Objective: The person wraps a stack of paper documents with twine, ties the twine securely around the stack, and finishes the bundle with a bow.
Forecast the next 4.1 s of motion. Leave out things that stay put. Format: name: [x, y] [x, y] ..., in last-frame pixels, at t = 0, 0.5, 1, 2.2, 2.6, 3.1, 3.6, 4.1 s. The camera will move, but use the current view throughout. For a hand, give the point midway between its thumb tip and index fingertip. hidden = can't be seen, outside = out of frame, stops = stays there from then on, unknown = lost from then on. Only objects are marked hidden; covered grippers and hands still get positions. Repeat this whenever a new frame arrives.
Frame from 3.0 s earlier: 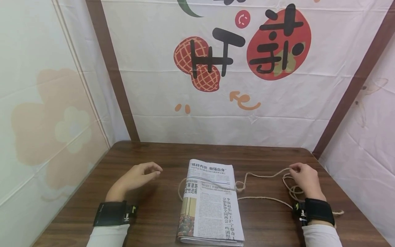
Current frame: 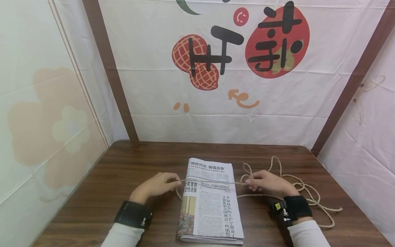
beige twine: [244, 183] [244, 179] [244, 175] [247, 171] [242, 168] [235, 170] [229, 175] [233, 175]
left hand: [172, 184] [174, 186] [173, 186] [174, 185] [184, 177] [195, 173] [206, 176] [197, 167]
right hand: [240, 184] [243, 177] [241, 172] [247, 161] [236, 167] [227, 171] [216, 177] [224, 173]

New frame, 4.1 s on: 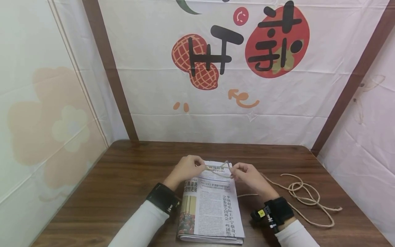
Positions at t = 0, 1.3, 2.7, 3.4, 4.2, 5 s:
beige twine: [232, 174] [239, 170] [238, 176] [241, 178] [241, 188] [241, 188]
left hand: [197, 167] [165, 142] [145, 133] [193, 120] [195, 166] [190, 171]
right hand: [223, 172] [254, 166] [255, 164] [254, 166] [244, 174] [249, 164]

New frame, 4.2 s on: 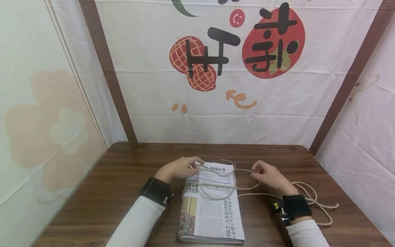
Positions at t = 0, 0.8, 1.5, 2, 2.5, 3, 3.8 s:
beige twine: [239, 188] [239, 188] [248, 174] [253, 191] [252, 193] [252, 190] [252, 189]
left hand: [193, 167] [189, 172] [187, 177] stops
right hand: [242, 174] [247, 164] [309, 150] [285, 168] [258, 174] [286, 170] [299, 174]

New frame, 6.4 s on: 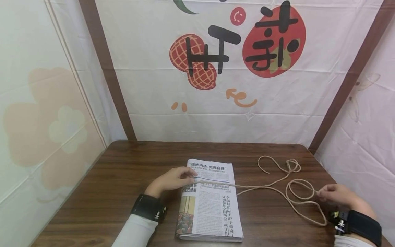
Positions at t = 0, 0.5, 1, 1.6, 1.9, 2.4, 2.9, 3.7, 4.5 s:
beige twine: [253, 187] [254, 187] [253, 187] [249, 187] [243, 187] [241, 189] stops

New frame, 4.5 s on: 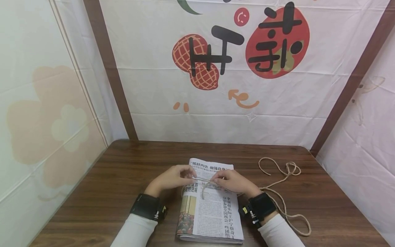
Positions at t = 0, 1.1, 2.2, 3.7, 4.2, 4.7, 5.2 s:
beige twine: [241, 192] [241, 192] [244, 189] [243, 183] [242, 184] [238, 180] [234, 182]
left hand: [188, 180] [193, 188] [192, 187] [189, 186] [187, 185] [182, 180] [165, 169]
right hand: [205, 181] [210, 176] [260, 188] [262, 176] [266, 176] [266, 173] [267, 173]

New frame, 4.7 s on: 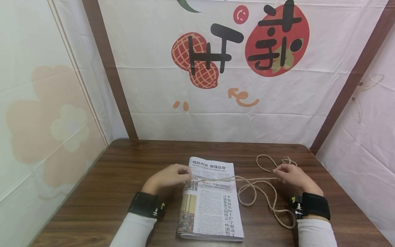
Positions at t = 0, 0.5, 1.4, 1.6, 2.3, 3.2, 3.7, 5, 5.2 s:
beige twine: [238, 178] [234, 180] [222, 181] [221, 183] [222, 184] [223, 183] [214, 177] [213, 180] [212, 180]
left hand: [182, 179] [165, 168] [105, 151] [99, 151] [135, 156] [173, 175] [139, 156] [132, 153] [155, 164]

